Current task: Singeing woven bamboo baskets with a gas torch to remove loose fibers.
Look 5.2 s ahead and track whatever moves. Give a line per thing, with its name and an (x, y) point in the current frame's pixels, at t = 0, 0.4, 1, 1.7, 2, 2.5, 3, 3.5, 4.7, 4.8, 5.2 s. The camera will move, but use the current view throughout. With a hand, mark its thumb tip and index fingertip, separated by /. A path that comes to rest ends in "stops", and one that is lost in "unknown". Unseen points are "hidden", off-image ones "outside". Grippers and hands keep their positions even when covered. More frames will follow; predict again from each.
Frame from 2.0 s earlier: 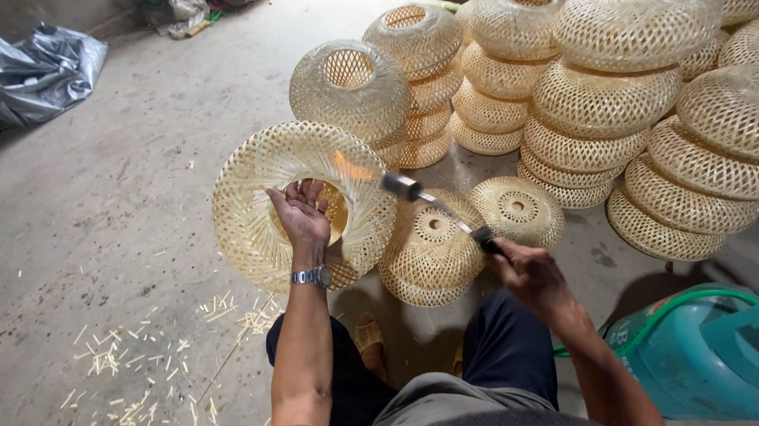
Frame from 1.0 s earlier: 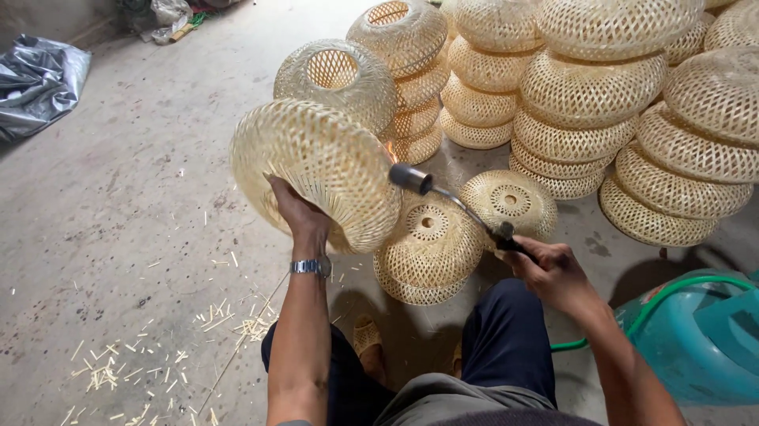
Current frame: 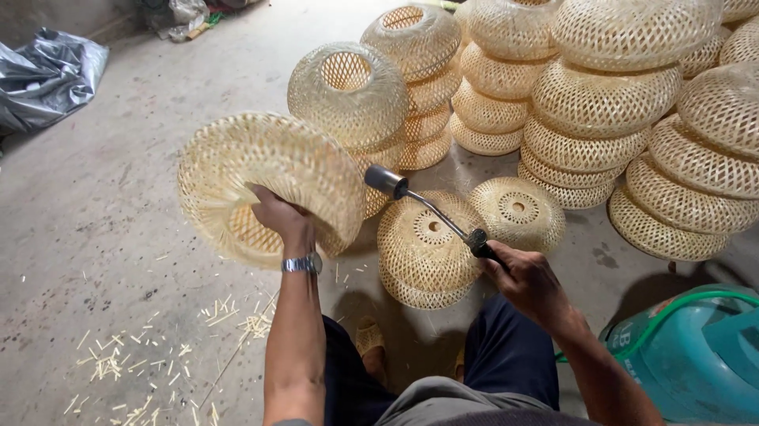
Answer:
woven bamboo basket: (270, 189) (274, 197) (262, 183) (261, 187) (264, 182) (283, 169) (299, 185) (319, 228) hidden hidden hidden
gas torch with green hose: (441, 214) (428, 225) (418, 223) (424, 182) (436, 152) (420, 117) (534, 145) (528, 139) (506, 175) (501, 191) (482, 158)
left hand: (251, 187)/(273, 188) (273, 193)/(274, 202) (258, 194)/(261, 208) (306, 213)/(287, 207) (322, 228)/(304, 230) (328, 248)/(322, 245) (317, 263)/(305, 228) (251, 264)/(263, 229) unknown
right hand: (483, 261)/(481, 245) (476, 261)/(470, 246) (470, 258)/(465, 248) (470, 219)/(469, 209) (489, 187)/(485, 177) (482, 153)/(494, 157) (587, 184)/(585, 187) (588, 173)/(579, 173) (570, 197)/(566, 204) (564, 207)/(570, 219) (536, 187)/(533, 187)

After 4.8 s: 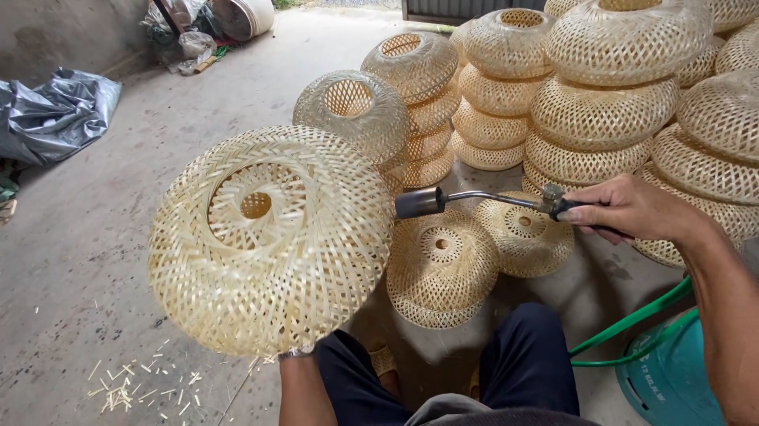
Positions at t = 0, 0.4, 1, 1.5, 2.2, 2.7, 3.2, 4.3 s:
woven bamboo basket: hidden hidden hidden hidden hidden hidden (290, 230) (318, 237)
gas torch with green hose: (500, 200) (479, 169) (484, 200) (431, 163) (465, 146) (429, 147) (476, 231) (420, 196)
right hand: (563, 212)/(570, 224) (533, 194)/(531, 194) (545, 224)/(536, 215) (493, 189)/(491, 186) (520, 167)/(515, 161) (490, 164)/(482, 158) (531, 246)/(522, 242) (477, 210)/(469, 198)

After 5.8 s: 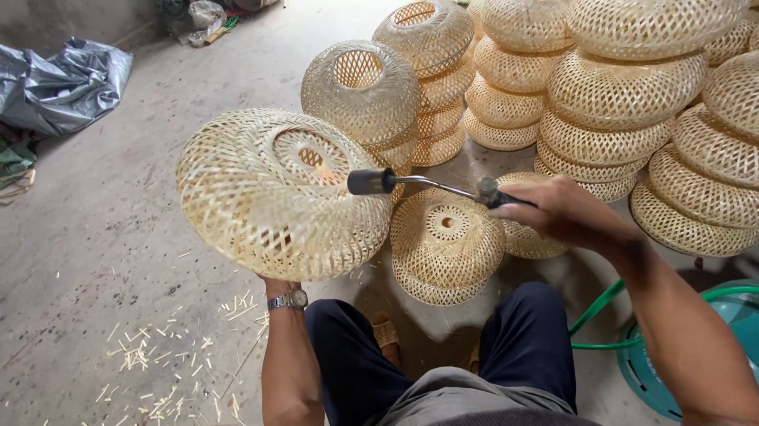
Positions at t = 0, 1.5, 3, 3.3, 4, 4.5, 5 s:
woven bamboo basket: hidden hidden hidden (259, 214) (294, 209) (307, 233) (257, 214)
gas torch with green hose: (448, 188) (485, 209) (499, 197) (465, 219) (443, 167) (446, 141) (486, 196)
right hand: (503, 218)/(494, 200) (543, 235)/(544, 248) (550, 215)/(563, 234) (516, 238)/(526, 252) (494, 191)/(493, 195) (511, 162)/(499, 160) (539, 223)/(541, 236)

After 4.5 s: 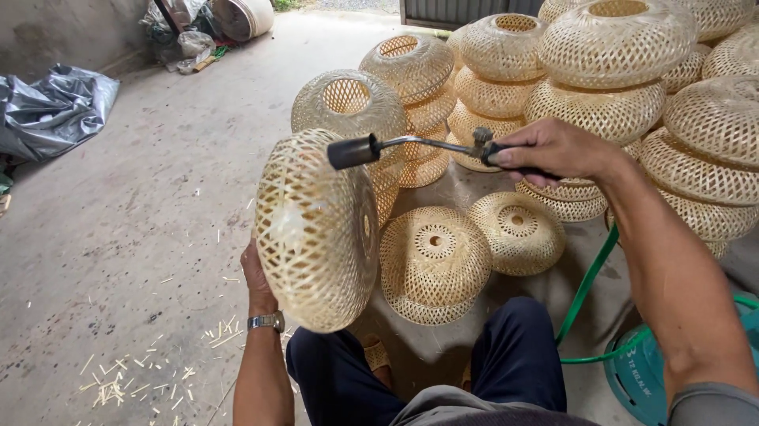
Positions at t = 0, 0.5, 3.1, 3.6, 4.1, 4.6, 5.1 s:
woven bamboo basket: (317, 231) (268, 214) outside outside outside hidden hidden
gas torch with green hose: (441, 146) (480, 199) hidden hidden (491, 137) (574, 97) (571, 134)
left hand: (253, 236)/(276, 234) (240, 237)/(258, 221) outside outside (340, 281)/(312, 265) (469, 266)/(457, 245) (485, 266)/(466, 236)
right hand: (503, 162)/(491, 162) (531, 220)/(533, 233) unknown

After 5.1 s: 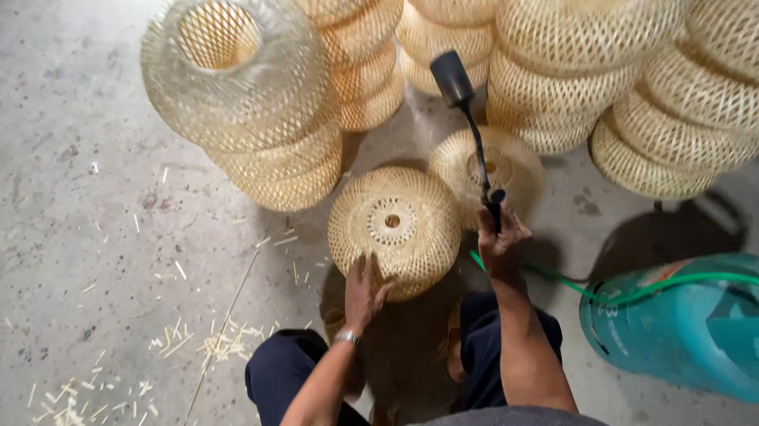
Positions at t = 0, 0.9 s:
left hand: (393, 286)/(367, 255) (291, 104)/(244, 40)

